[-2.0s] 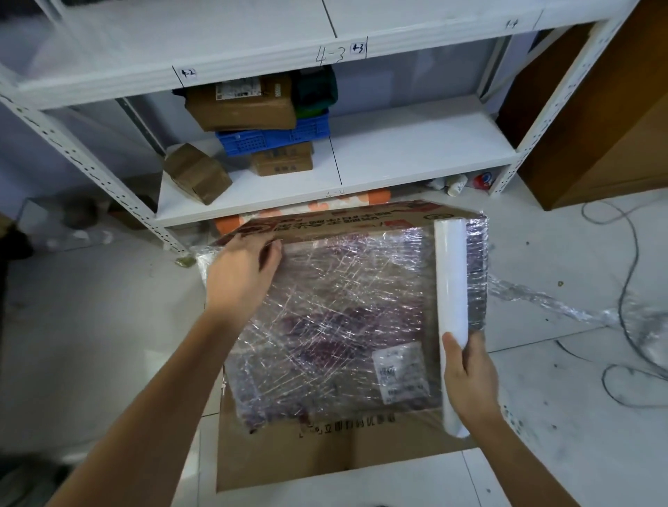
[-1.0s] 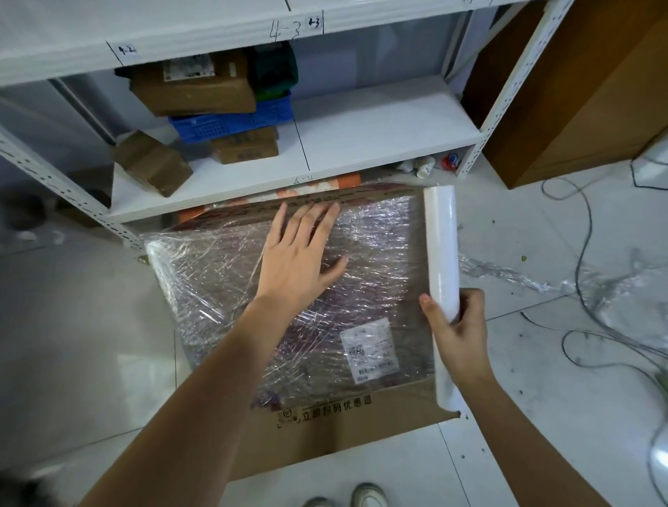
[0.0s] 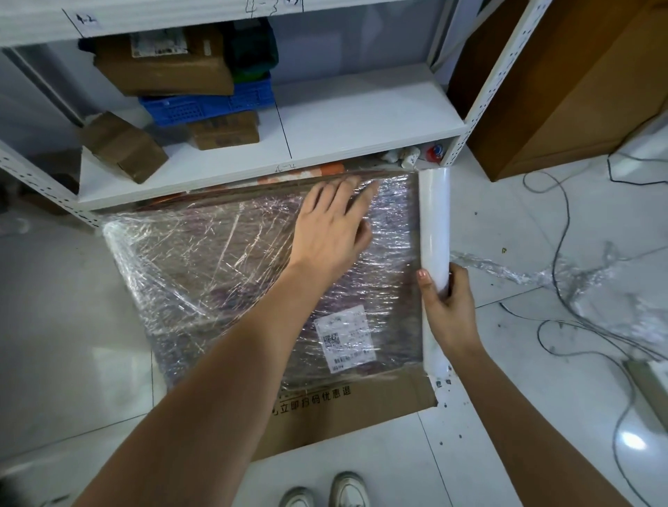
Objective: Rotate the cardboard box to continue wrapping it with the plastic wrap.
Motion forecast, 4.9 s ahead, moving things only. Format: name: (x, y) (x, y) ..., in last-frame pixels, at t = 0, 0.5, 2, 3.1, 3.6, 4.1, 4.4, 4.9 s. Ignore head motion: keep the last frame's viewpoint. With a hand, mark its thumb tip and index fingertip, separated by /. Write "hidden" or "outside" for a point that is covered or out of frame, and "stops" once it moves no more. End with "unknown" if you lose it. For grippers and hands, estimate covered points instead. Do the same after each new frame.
large cardboard box wrapped in plastic film: (277, 284) (277, 284) (276, 286) (277, 269) (274, 274) (265, 277) (264, 276) (294, 265)
white roll of plastic wrap: (435, 274) (442, 275) (442, 273) (439, 246) (441, 249) (432, 252) (431, 252) (425, 254)
left hand: (366, 220)/(364, 179) (372, 211)/(363, 173) (348, 378)/(386, 363) (393, 312)/(411, 274) (387, 309)/(401, 275) (396, 237)/(386, 186) (395, 240)/(386, 189) (391, 237)/(385, 195)
right hand: (421, 271)/(433, 268) (423, 267)/(432, 266) (443, 258)/(433, 263) (424, 256)/(437, 234) (435, 280)/(441, 237) (425, 268)/(425, 242) (425, 251)/(422, 243) (422, 258)/(414, 258)

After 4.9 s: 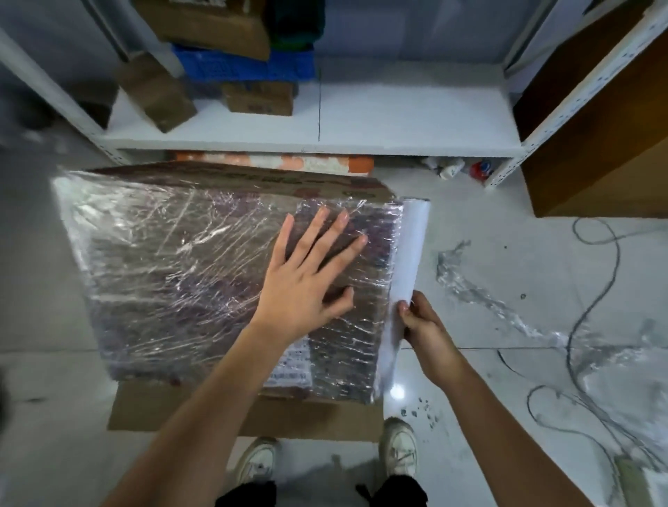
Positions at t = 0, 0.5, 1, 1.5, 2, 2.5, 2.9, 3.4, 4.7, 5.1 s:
large cardboard box wrapped in plastic film: (232, 282) (259, 288) (240, 292) (265, 300) (270, 306) (226, 343) (195, 363) (199, 371) (176, 403) (154, 422)
white roll of plastic wrap: (401, 298) (397, 297) (400, 297) (420, 284) (398, 292) (301, 352) (255, 370) (229, 402) (215, 417) (215, 414)
left hand: (355, 278)/(360, 229) (400, 289)/(293, 255) (392, 296)/(285, 270) (401, 270)/(285, 252) (360, 270)/(238, 251) (236, 336)/(102, 323) (161, 404)/(22, 374) (132, 438)/outside outside/(15, 487) (124, 467)/(62, 437)
right hand: (395, 303)/(388, 298) (391, 309)/(387, 292) (381, 325)/(381, 300) (398, 300)/(412, 279) (373, 313)/(392, 279) (277, 388)/(298, 330) (220, 429)/(243, 366) (196, 443)/(208, 386) (168, 470)/(218, 410) (171, 469)/(217, 406)

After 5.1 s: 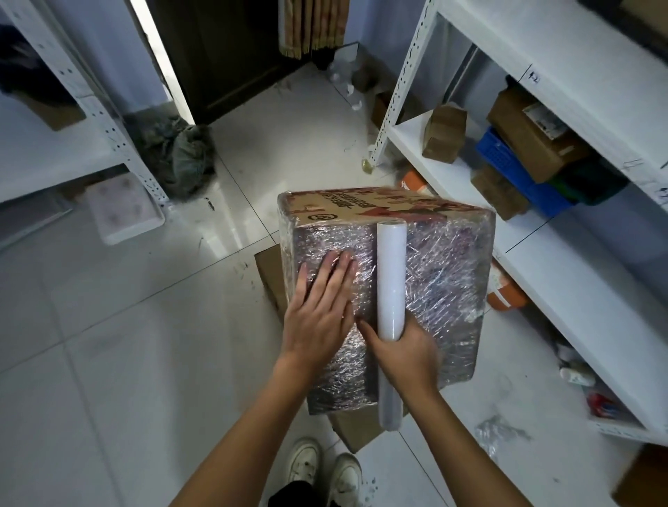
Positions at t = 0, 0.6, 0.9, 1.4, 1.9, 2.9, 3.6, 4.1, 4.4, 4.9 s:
large cardboard box wrapped in plastic film: (384, 298) (395, 301) (397, 299) (399, 293) (392, 295) (387, 295) (392, 300) (385, 296) (377, 296) (375, 302)
white roll of plastic wrap: (390, 324) (398, 326) (417, 327) (418, 314) (438, 316) (475, 310) (483, 298) (482, 293) (482, 293) (483, 300)
left hand: (354, 299)/(352, 262) (347, 290)/(343, 254) (346, 290)/(343, 252) (378, 283)/(368, 246) (370, 286)/(361, 249) (372, 283)/(359, 247) (378, 291)/(366, 257) (415, 373)/(437, 343) (414, 390)/(435, 357) (438, 356)/(454, 323)
right hand: (357, 321)/(387, 322) (375, 337)/(391, 312) (388, 333)/(402, 299) (406, 321)/(412, 306) (413, 318)/(420, 298) (450, 304)/(457, 295) (464, 304)/(483, 289) (460, 298)/(483, 280) (458, 301)/(482, 282) (459, 305)/(481, 289)

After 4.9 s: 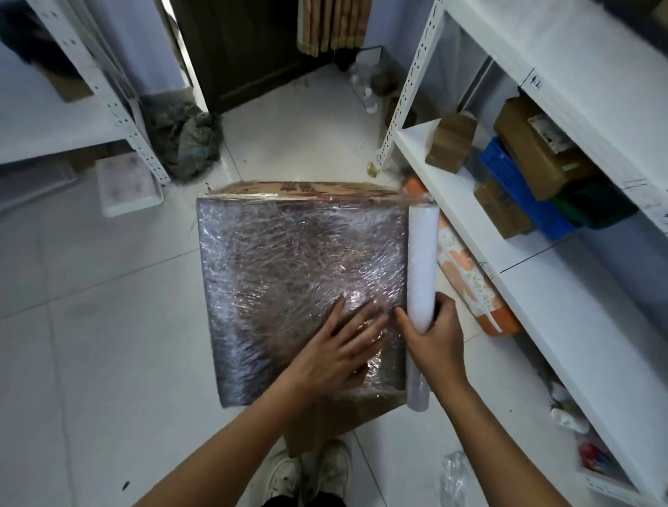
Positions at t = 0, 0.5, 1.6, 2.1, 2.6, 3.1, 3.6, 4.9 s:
large cardboard box wrapped in plastic film: (309, 295) (313, 288) (319, 288) (325, 284) (322, 287) (321, 289) (314, 288) (334, 289)
white roll of plastic wrap: (421, 307) (424, 300) (438, 309) (446, 297) (450, 296) (440, 294) (430, 289) (432, 282)
left hand: (368, 363)/(389, 329) (375, 269)/(377, 216) (396, 218)/(377, 181) (423, 206)/(419, 192) (420, 193)/(404, 194) (420, 204)/(409, 202) (424, 302)/(430, 257) (441, 255)/(395, 206)
right hand: (393, 309)/(422, 295) (400, 301)/(422, 295) (429, 297)/(428, 295) (440, 294)/(437, 292) (435, 290)/(445, 286) (440, 281)/(431, 282) (429, 276)/(417, 280) (428, 266)/(419, 272)

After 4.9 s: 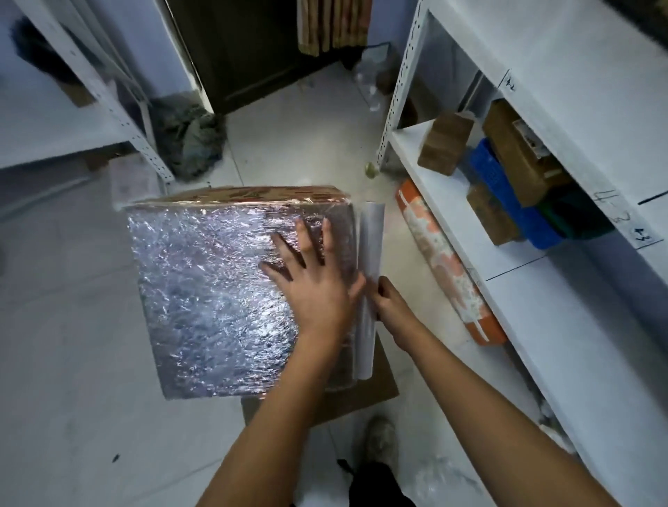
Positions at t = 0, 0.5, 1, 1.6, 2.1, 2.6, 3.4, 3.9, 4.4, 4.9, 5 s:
large cardboard box wrapped in plastic film: (248, 295) (261, 297) (260, 297) (279, 289) (260, 293) (318, 275) (309, 261) (293, 272) (290, 276) (287, 295) (286, 300)
white roll of plastic wrap: (367, 291) (368, 293) (376, 295) (367, 268) (354, 269) (373, 249) (336, 291) (318, 271) (311, 284) (306, 315) (304, 317)
left hand: (363, 266)/(314, 217) (361, 253)/(311, 202) (367, 245)/(317, 198) (319, 230)/(250, 198) (302, 229)/(232, 200) (319, 203)/(252, 185) (270, 279)/(203, 272) (232, 270)/(177, 278) (223, 310)/(149, 313) (221, 349)/(155, 372) (219, 359)/(157, 381)
right hand: (361, 275)/(359, 279) (360, 287)/(360, 285) (369, 283)/(367, 284) (351, 264)/(366, 265) (337, 267)/(347, 259) (349, 255)/(356, 237) (314, 319)/(322, 288) (309, 275)/(308, 276) (299, 301)/(308, 278) (296, 340)/(305, 306) (293, 344)/(302, 308)

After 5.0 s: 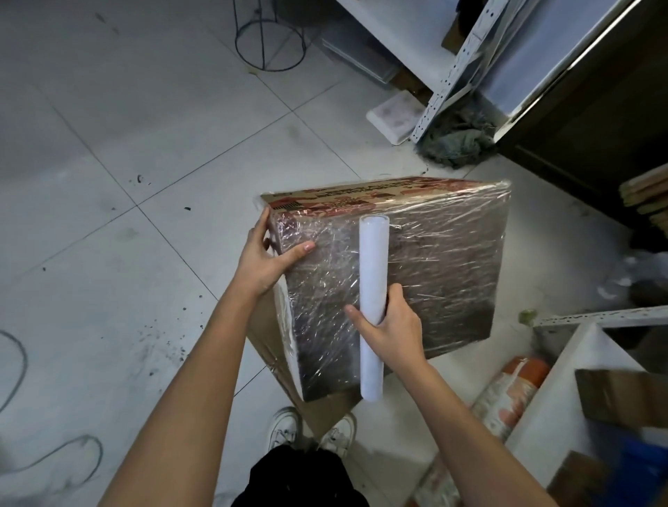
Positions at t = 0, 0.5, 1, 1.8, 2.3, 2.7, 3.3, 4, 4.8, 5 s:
large cardboard box wrapped in plastic film: (384, 282) (379, 286) (380, 287) (376, 290) (376, 288) (392, 291) (403, 287) stops
white roll of plastic wrap: (373, 307) (363, 316) (364, 322) (385, 331) (398, 317) (399, 315) (415, 323) (428, 308) (429, 304) (426, 300)
left hand: (312, 245)/(271, 205) (305, 253)/(247, 216) (334, 308)/(337, 271) (336, 311)/(338, 274) (335, 309)/(337, 271) (343, 308)/(333, 266) (352, 280)/(335, 245) (363, 252)/(349, 211) (364, 232)/(352, 222) (358, 227)/(346, 205)
right hand: (345, 308)/(379, 302) (333, 316)/(367, 308) (335, 324)/(364, 311) (359, 322)/(371, 315) (386, 313)/(392, 314) (380, 314)/(401, 310) (387, 324)/(403, 299) (424, 301)/(426, 307) (414, 290)/(434, 293) (409, 288)/(433, 294)

